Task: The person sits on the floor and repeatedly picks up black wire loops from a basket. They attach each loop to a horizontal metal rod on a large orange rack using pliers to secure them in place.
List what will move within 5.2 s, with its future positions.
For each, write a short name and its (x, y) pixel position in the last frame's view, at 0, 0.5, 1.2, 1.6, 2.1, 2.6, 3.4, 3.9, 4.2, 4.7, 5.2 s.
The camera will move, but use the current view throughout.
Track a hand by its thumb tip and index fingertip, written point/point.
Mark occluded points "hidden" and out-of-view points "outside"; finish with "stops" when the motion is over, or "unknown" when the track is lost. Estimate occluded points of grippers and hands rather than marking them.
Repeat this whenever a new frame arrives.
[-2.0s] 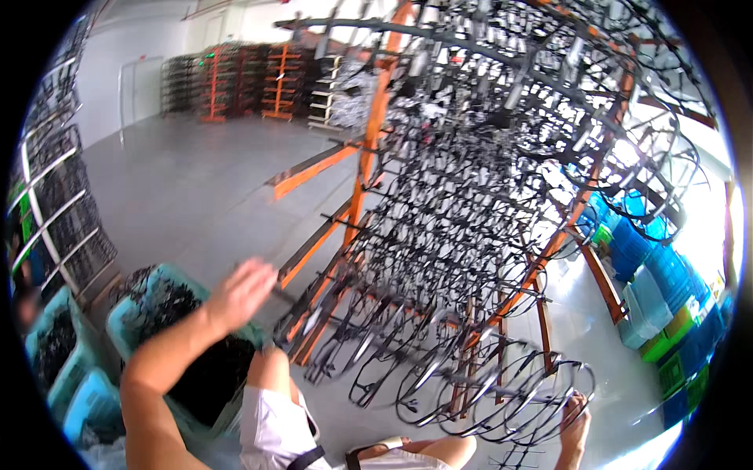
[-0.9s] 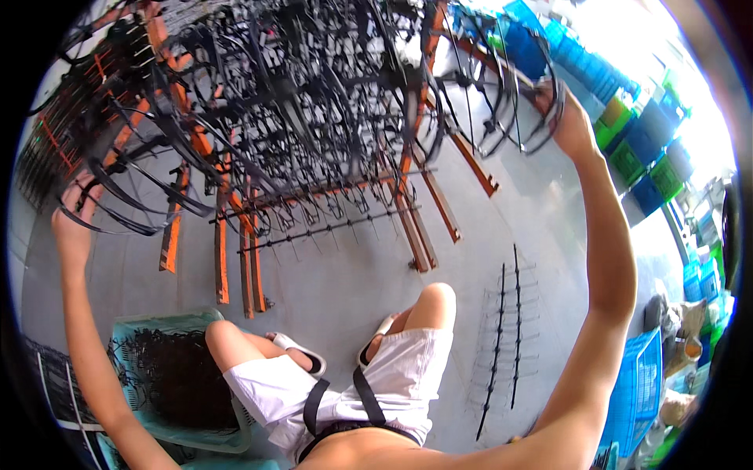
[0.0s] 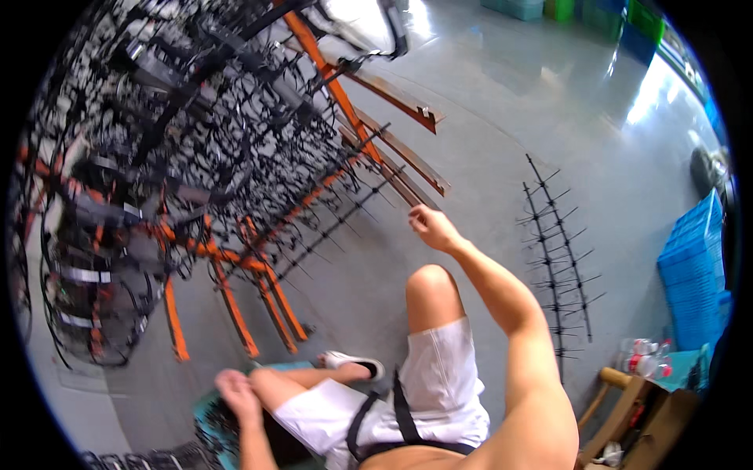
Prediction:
black rod with wire hooks: (335, 226) (333, 231) (357, 255) (351, 259) (368, 253) (364, 270) (337, 279) stops
left hand: (234, 374)/(233, 373) (276, 325)/(273, 322) (287, 294)/(285, 297) (273, 291)/(273, 297) (288, 314)/(292, 319) (302, 311)/(305, 317) (302, 332)/(302, 335) (300, 429)/(287, 428) (300, 390)/(312, 402) (264, 429)/(264, 423) (267, 443)/(260, 434)
right hand: (411, 222)/(411, 215) (367, 201)/(368, 206) (395, 251)/(393, 248) (395, 251)/(394, 249) (408, 225)/(409, 227) (448, 187)/(449, 194) (443, 211)/(443, 210) (380, 300)/(382, 290) (281, 399)/(278, 393) (265, 410)/(255, 401) (269, 428)/(254, 425)

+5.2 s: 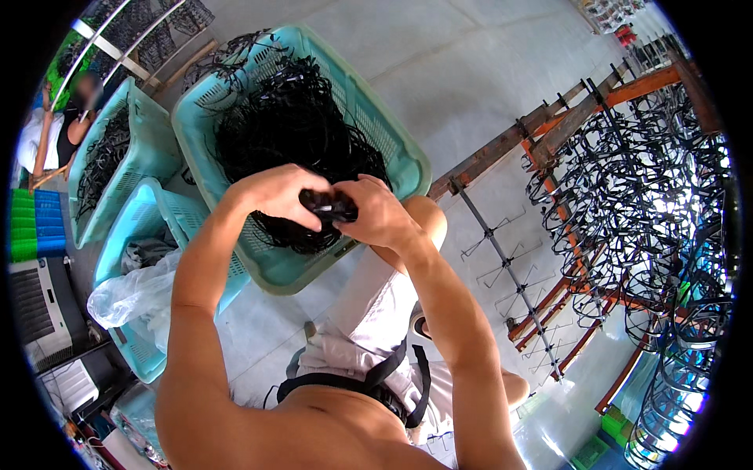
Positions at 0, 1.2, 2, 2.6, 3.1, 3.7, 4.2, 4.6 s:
bunch of black plastic frames: (326, 207) (354, 173) (467, 141) (432, 192) (448, 196) (440, 193) (442, 189) (445, 189)
black plastic loop frame: hidden (412, 152) (499, 210) (496, 217) stops
left hand: (316, 229)/(323, 204) (358, 180)/(379, 157) (483, 196)/(484, 180) (440, 245)/(449, 217) (446, 247)/(454, 222) (448, 247)/(452, 223) (452, 241)/(460, 220) (464, 243)/(470, 216)
right hand: (342, 222)/(335, 191) (430, 191)/(423, 194) (501, 206)/(494, 204) (500, 212)/(492, 212) (499, 217)/(494, 214) (489, 210)/(487, 211) (488, 215)/(486, 214) (497, 211)/(491, 211)

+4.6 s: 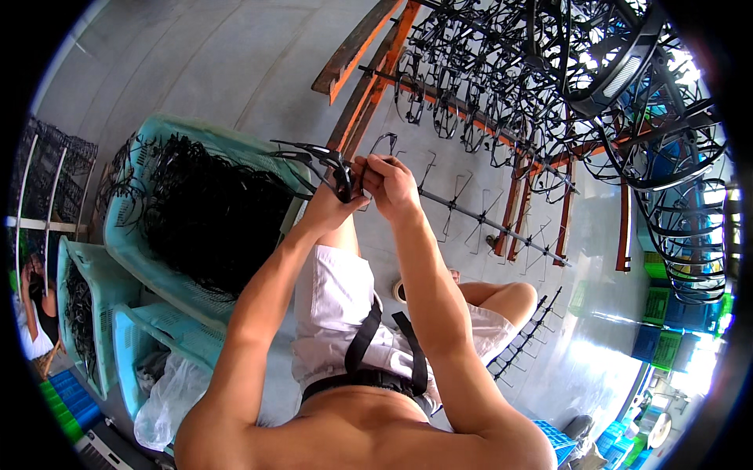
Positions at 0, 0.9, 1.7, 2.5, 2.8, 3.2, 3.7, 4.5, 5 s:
bunch of black plastic frames: (320, 167) (316, 182) (333, 252) (326, 275) (319, 249) (335, 259) (339, 229) (338, 223) (338, 220)
black plastic loop frame: hidden hidden (354, 258) (410, 175) (413, 198) (429, 159) (405, 173) (414, 172) (415, 173)
left hand: (366, 201)/(357, 174) (372, 205)/(354, 193) (326, 238)/(350, 222) (349, 323)/(356, 308) (373, 253)/(381, 221) (391, 246)/(388, 212) (393, 229)/(392, 221) stops
right hand: (373, 155)/(370, 158) (372, 158)/(368, 162) (366, 243)/(355, 236) (439, 164)/(433, 168) (445, 180)/(437, 186) (445, 158)/(440, 161) (419, 168)/(419, 170) stops

